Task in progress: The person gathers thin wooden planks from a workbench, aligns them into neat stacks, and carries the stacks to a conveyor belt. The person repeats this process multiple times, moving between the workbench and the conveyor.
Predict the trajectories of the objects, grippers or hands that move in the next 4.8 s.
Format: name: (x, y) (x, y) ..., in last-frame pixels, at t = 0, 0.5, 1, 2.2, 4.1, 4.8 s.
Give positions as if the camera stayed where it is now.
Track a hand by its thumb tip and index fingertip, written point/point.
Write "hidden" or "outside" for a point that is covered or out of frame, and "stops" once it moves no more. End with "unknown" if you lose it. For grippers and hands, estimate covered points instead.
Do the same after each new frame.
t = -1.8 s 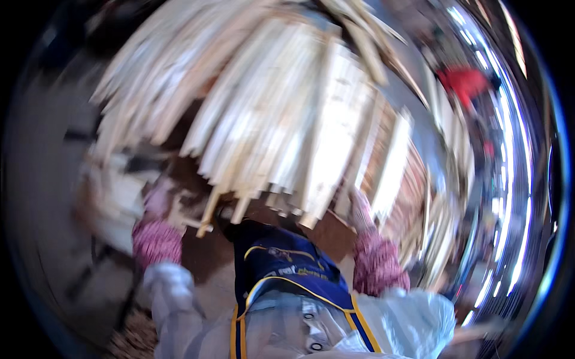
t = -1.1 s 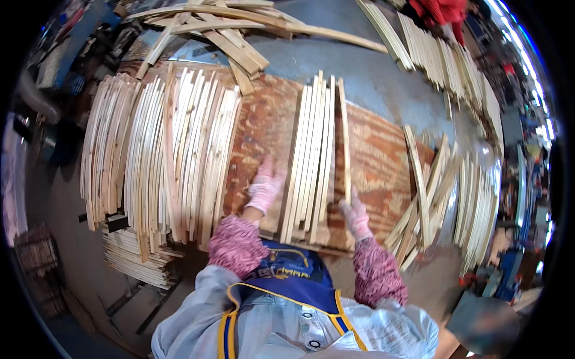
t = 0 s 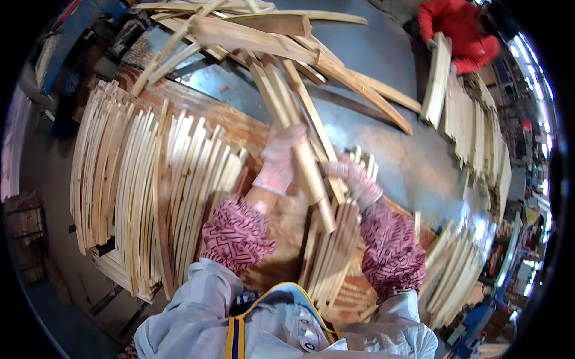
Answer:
stack of thin wooden planks: (337, 247) (337, 247) (337, 247) (337, 247) (337, 247) (320, 237)
bunch of wooden planks: (301, 139) (277, 219) (281, 223) (281, 214) (281, 214) (281, 209)
curved wooden plank: hidden (261, 130) (261, 130) (260, 169) hidden hidden
bunch of curved wooden planks: hidden (392, 162) (392, 162) (391, 144) (400, 118) (361, 235)
curved wooden plank: hidden hidden hidden (262, 72) (280, 65) (284, 207)
left hand: (292, 136)/(294, 130) (273, 243)/(260, 217) (282, 261)/(275, 227) (262, 176)/(260, 170) (272, 87)/(271, 86) (294, 252)/(272, 224)
right hand: (323, 167)/(317, 149) (282, 279)/(286, 271) (294, 260)/(304, 240) (388, 139)/(406, 144) (403, 118)/(397, 115) (348, 248)/(364, 234)

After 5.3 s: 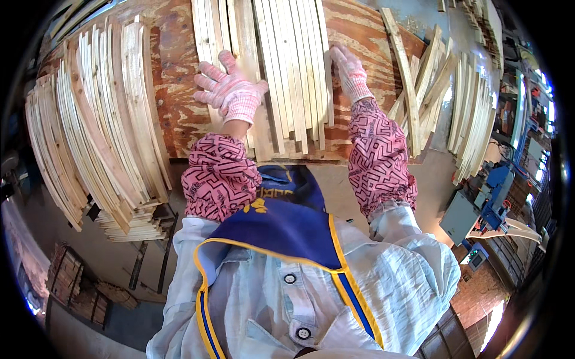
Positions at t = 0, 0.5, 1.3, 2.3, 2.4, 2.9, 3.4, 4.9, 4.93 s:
stack of thin wooden planks: (274, 63) (265, 62) (320, 11) (282, 99) (284, 99) (279, 107) (295, 100) (296, 130) (296, 130)
curved wooden plank: hidden hidden hidden hidden hidden hidden (280, 98) (427, 71) (430, 71)
left hand: (261, 83)/(220, 54) (189, 31)/(164, 25) outside (229, 107)/(223, 89) (230, 112)/(229, 91) (242, 183)/(229, 147) (245, 177)/(227, 143) (66, 186)/(65, 181) (66, 188)/(66, 184)
right hand: (332, 49)/(334, 47) (329, 33)/(334, 39) (410, 7)/(441, 2) (326, 143)/(332, 123) (331, 147)/(334, 125) (314, 161)/(325, 149) (275, 170)/(275, 143) (338, 172)/(356, 154) (345, 173)/(363, 157)

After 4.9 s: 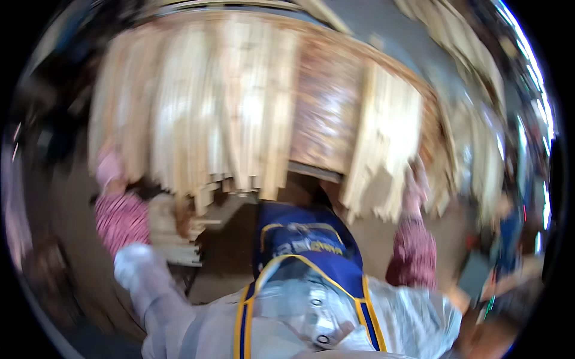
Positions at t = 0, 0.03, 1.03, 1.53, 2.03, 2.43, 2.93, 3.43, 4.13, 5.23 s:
stack of thin wooden planks: (385, 139) (385, 139) (383, 138) (397, 122) (440, 97) (474, 70) (451, 54) (442, 52) (456, 30) hidden
thin wooden plank: hidden hidden hidden hidden hidden hidden hidden hidden outside (353, 69)
left hand: (134, 129)/(130, 130) (130, 133)/(127, 133) (349, 197)/(330, 168) (365, 190)/(345, 153) (424, 139)/(397, 110) (458, 91)/(443, 68) (452, 46)/(450, 47) (458, 44)/(453, 48) (352, 43)/(343, 36) (350, 126)/(333, 110)
right hand: (409, 170)/(418, 158) (413, 173)/(421, 161) (376, 202)/(389, 182) (393, 192)/(398, 174) (430, 154)/(427, 135) (468, 109)/(467, 102) (462, 65)/(467, 62) (463, 61)/(473, 68) (472, 103)/(474, 100) (352, 95)/(357, 89)

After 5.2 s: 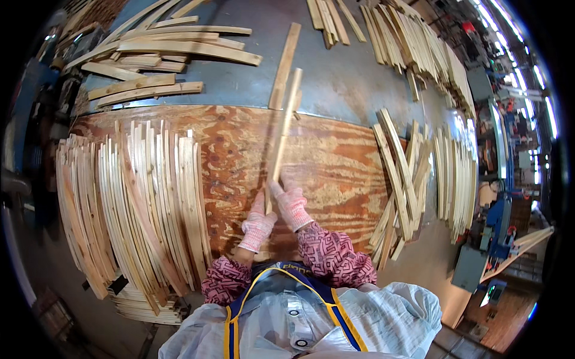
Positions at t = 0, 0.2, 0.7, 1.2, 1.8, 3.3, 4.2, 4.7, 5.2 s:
thin wooden plank: (284, 135) (245, 143) (236, 145) (243, 147) (228, 171) (221, 163) hidden hidden hidden
thin wooden plank: (284, 66) (284, 66) (300, 84) (252, 146) (229, 165) (233, 165) hidden hidden hidden
thin wooden plank: (131, 85) (131, 85) (131, 85) (131, 85) (127, 82) (266, 159) hidden hidden hidden
stack of thin wooden planks: hidden hidden hidden hidden hidden (235, 172) (230, 156) (242, 173) (241, 169)
curved wooden plank: hidden hidden hidden hidden hidden hidden (165, 60) (227, 123) (257, 154)
bunch of curved wooden planks: hidden hidden hidden hidden (217, 52) (217, 52) (220, 59) (303, 148) (277, 121)
left hand: (278, 211)/(262, 191) (260, 208)/(250, 193) (257, 207)/(249, 193) (265, 197)/(242, 184) (250, 227)/(232, 216) (258, 203)/(236, 187) (192, 60)/(191, 62) (265, 160)/(266, 159) (290, 198)/(253, 185)
right hand: (274, 181)/(284, 167) (275, 120)/(287, 108) (297, 114)/(291, 110) (271, 206)/(263, 198) (171, 88)/(161, 75) (275, 194)/(275, 175) (236, 64)/(240, 57) (347, 183)/(331, 187) (309, 188)/(326, 161)

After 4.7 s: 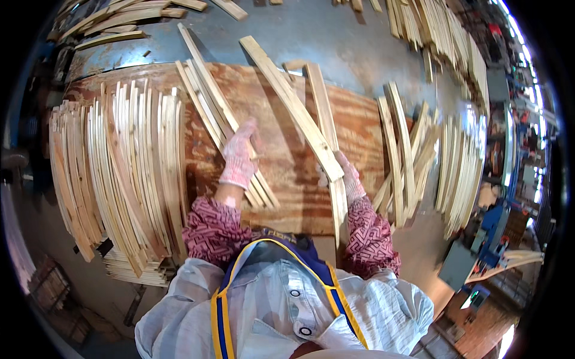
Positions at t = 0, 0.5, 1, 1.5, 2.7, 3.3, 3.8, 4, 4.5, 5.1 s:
stack of thin wooden planks: (225, 135) (225, 131) (219, 131) (232, 122) (304, 134) stops
curved wooden plank: (208, 83) (241, 115) (225, 110) (239, 122) hidden hidden hidden hidden hidden hidden
bunch of curved wooden planks: (301, 112) (277, 83) (247, 88) (270, 92) hidden hidden hidden hidden hidden hidden
thin wooden plank: hidden hidden hidden hidden (133, 18) (159, 28) (211, 123) (238, 129) (285, 130) hidden
curved wooden plank: hidden hidden hidden hidden hidden (186, 30) (244, 111) (263, 113) (398, 138) hidden
bunch of curved wooden planks: hidden hidden hidden hidden hidden hidden hidden hidden (181, 18) (176, 7)
left hand: (247, 122)/(249, 121) (275, 164)/(236, 148) (237, 150)/(207, 148) (255, 138)/(215, 121) (155, 3)/(143, 25) (180, 25)/(187, 38) (230, 166)/(239, 161) (263, 188)/(248, 172) (257, 126)/(250, 105) (127, 49)/(118, 46)
right hand: (338, 155)/(321, 157) (296, 156)/(319, 128) (249, 157)/(278, 121) (275, 147)/(289, 126) (222, 24)/(227, 0) (239, 49)/(234, 33) (276, 151)/(262, 155) (289, 166)/(281, 160) (412, 170)/(421, 172) (238, 21)/(240, 6)

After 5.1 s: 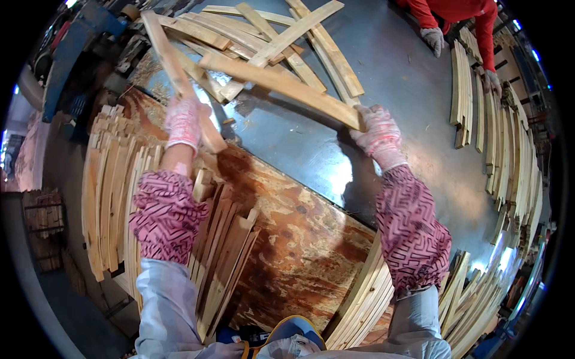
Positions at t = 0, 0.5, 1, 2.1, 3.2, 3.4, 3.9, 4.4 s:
stack of thin wooden planks: (364, 301) (364, 301) (364, 301) (364, 294) (376, 289) (376, 289) (376, 289) (370, 299)
pair of wooden planks: (180, 79) (267, 62) (300, 175) (351, 302) hidden hidden hidden hidden
bunch of curved wooden planks: (286, 86) (333, 44) (377, 217) (391, 311) hidden hidden hidden hidden
thin curved wooden plank: hidden hidden hidden (399, 288) (437, 134) (466, 274) hidden hidden
curved wooden plank: hidden hidden (206, 67) (206, 67) (209, 90) (214, 126) (333, 261) hidden
left hand: (201, 98)/(191, 86) (273, 73)/(266, 68) (309, 192)/(304, 178) (328, 338)/(321, 305) (214, 93)/(229, 90) (234, 132)/(247, 120) (322, 308)/(314, 274) (319, 307)/(338, 305)
right hand: (353, 132)/(361, 108) (342, 79)/(362, 66) (384, 211)/(366, 208) (367, 333)/(383, 323) (444, 234)/(450, 216) (426, 332)/(444, 323) (432, 251)/(453, 237) (269, 70)/(277, 33)

